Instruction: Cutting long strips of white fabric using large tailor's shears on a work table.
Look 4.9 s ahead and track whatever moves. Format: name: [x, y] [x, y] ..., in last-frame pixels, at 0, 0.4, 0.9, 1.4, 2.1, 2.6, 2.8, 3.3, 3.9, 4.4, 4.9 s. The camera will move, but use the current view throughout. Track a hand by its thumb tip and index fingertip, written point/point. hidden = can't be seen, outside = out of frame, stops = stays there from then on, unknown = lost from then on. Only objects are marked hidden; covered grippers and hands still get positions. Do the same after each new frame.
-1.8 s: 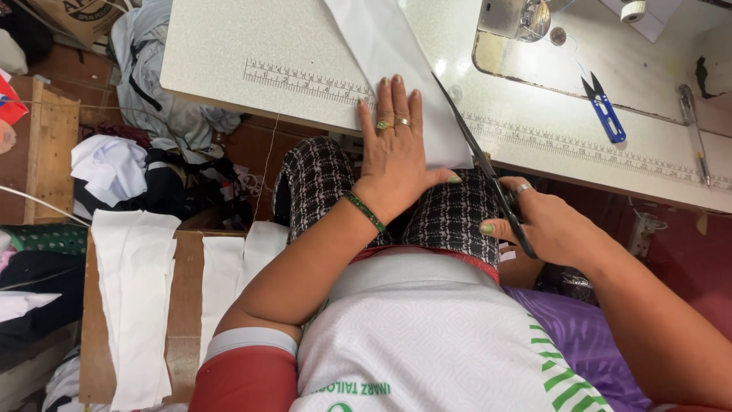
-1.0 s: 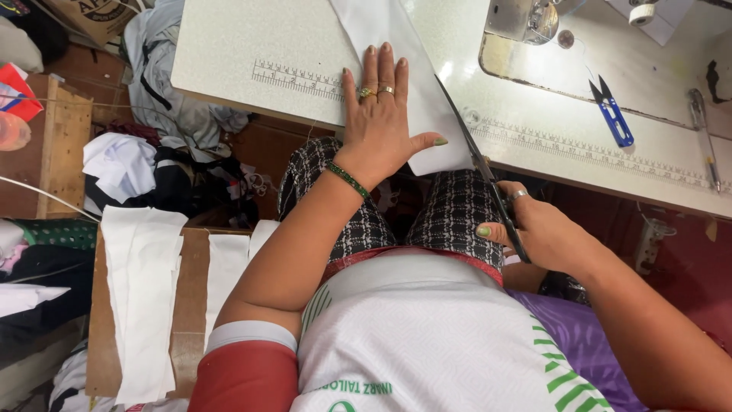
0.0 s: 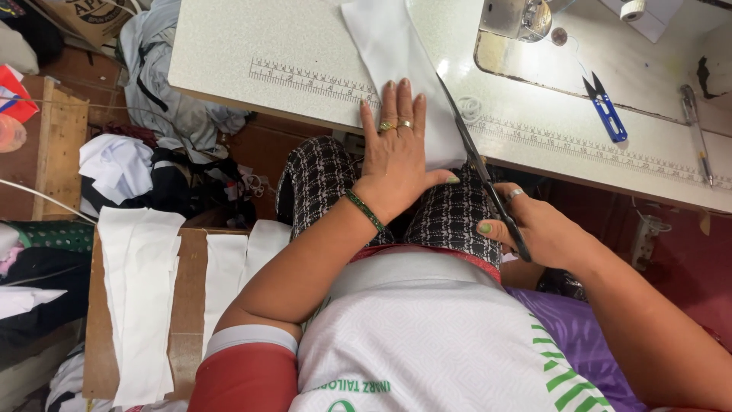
large black tailor's shears: [483, 169] [486, 175] [484, 174] [477, 167] [475, 172] [473, 169] [473, 169] [480, 163] [508, 200] [465, 172] [442, 144]
long white fabric strip: [406, 76] [407, 83] [411, 86] [427, 108] [434, 122] [439, 132] [440, 134] [441, 131] [391, 115] [402, 91] [404, 106]
left hand: [458, 179]/[420, 96] [460, 193]/[427, 111] [457, 154]/[430, 98] [450, 148]/[414, 69] [454, 179]/[419, 99] [456, 192]/[429, 115] [455, 193]/[428, 116] [453, 179]/[430, 115] [371, 70]/[370, 60] [383, 6]/[390, 20] [390, 31]/[390, 36]
right hand: [473, 226]/[486, 197] [483, 229]/[494, 206] [479, 226]/[489, 204] [473, 226]/[485, 192] [468, 226]/[486, 203] [461, 219]/[480, 197] [463, 215]/[478, 197] [478, 211]/[489, 191] [535, 247]/[506, 231] [482, 217]/[463, 197] [469, 188]/[432, 169]

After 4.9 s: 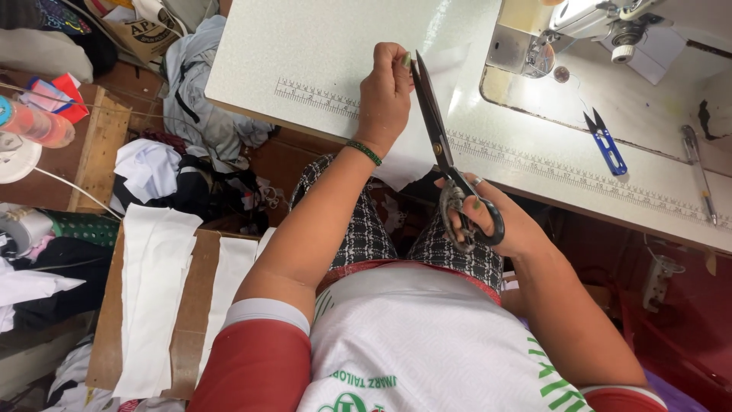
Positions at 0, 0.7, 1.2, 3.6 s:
large black tailor's shears: [445, 160] [495, 162] [480, 157] [487, 191]
left hand: [404, 59]/[405, 63] [438, 51]/[436, 65] [414, 60]/[413, 71] unknown
right hand: [467, 201]/[435, 185] [530, 205]/[476, 190] [521, 188]/[464, 186] [511, 229]/[479, 208]

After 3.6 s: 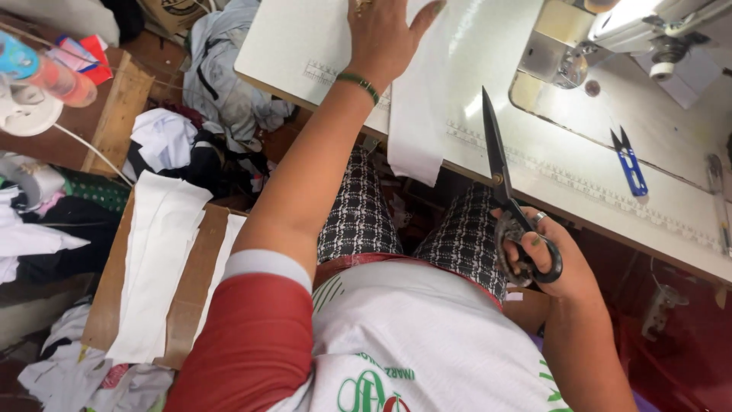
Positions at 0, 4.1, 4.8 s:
large black tailor's shears: [504, 195] [547, 76] [441, 190]
long white fabric strip: [229, 246] hidden [387, 67]
right hand: [526, 234]/[492, 211] [508, 131]/[571, 97] [487, 226]/[437, 210]

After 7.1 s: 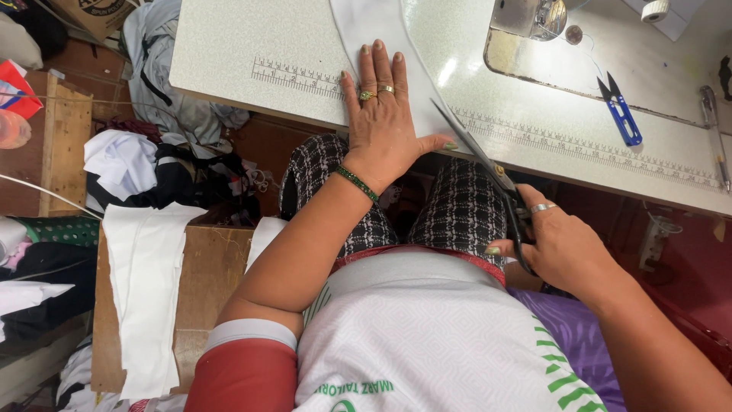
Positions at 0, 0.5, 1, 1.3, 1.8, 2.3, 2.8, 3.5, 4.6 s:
large black tailor's shears: [496, 176] [491, 163] [487, 162] [498, 181] [498, 175] [495, 173] stops
long white fabric strip: [395, 63] [407, 67] [415, 77] [424, 83] [421, 81] [416, 77] [422, 79] [424, 87] [440, 114]
left hand: [454, 139]/[395, 52] [467, 157]/[416, 70] [476, 182]/[434, 92] [465, 132]/[425, 62] [463, 149]/[417, 59] [468, 173]/[430, 84] [476, 194]/[446, 110] [457, 154]/[418, 69] [455, 144]/[419, 71]
right hand: [488, 246]/[508, 196] [480, 238]/[501, 185] [477, 234]/[504, 182] [491, 244]/[515, 209] [491, 239]/[514, 201] [488, 239]/[511, 195] [488, 238]/[514, 194] [488, 236]/[511, 203] [483, 235]/[506, 195]

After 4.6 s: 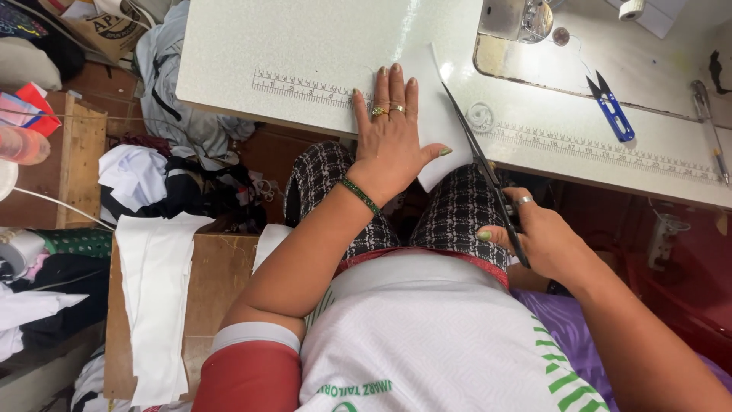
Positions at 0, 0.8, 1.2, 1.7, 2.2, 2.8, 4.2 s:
large black tailor's shears: [486, 172] [482, 174] [484, 175] [481, 166] [534, 219] [452, 195] [575, 167]
long white fabric strip: [432, 117] [443, 130] [447, 136] [443, 133] [398, 135] [398, 133] [357, 95]
left hand: [449, 146]/[412, 78] [457, 184]/[424, 112] [462, 192]/[430, 120] [446, 164]/[430, 126] [401, 117]/[385, 103] [384, 80]/[389, 86] outside
right hand: [478, 233]/[502, 194] [471, 229]/[492, 204] [470, 226]/[489, 206] [471, 216]/[485, 201] [553, 266]/[536, 239] [492, 266]/[451, 225] [573, 207]/[571, 202]

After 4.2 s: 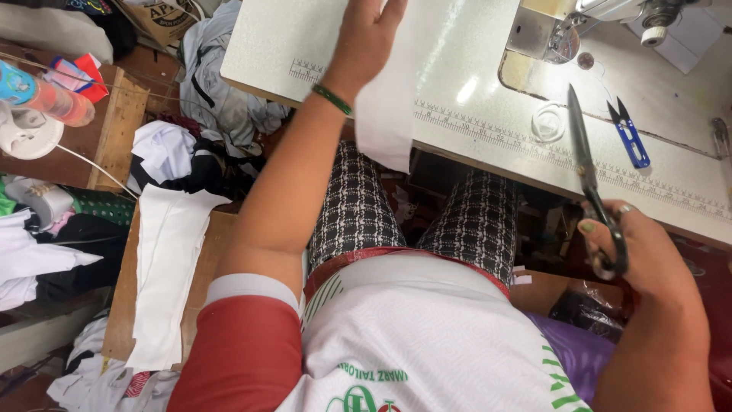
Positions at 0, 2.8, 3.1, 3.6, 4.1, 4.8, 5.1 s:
large black tailor's shears: [589, 183] hidden hidden [529, 74] [540, 60] [414, 153] [398, 110]
long white fabric strip: [387, 89] [158, 282] stops
long white fabric strip: hidden [182, 254] [164, 252] hidden hidden [413, 19] [413, 19]
left hand: outside [173, 244]/[161, 263] [143, 237]/[145, 254] unknown

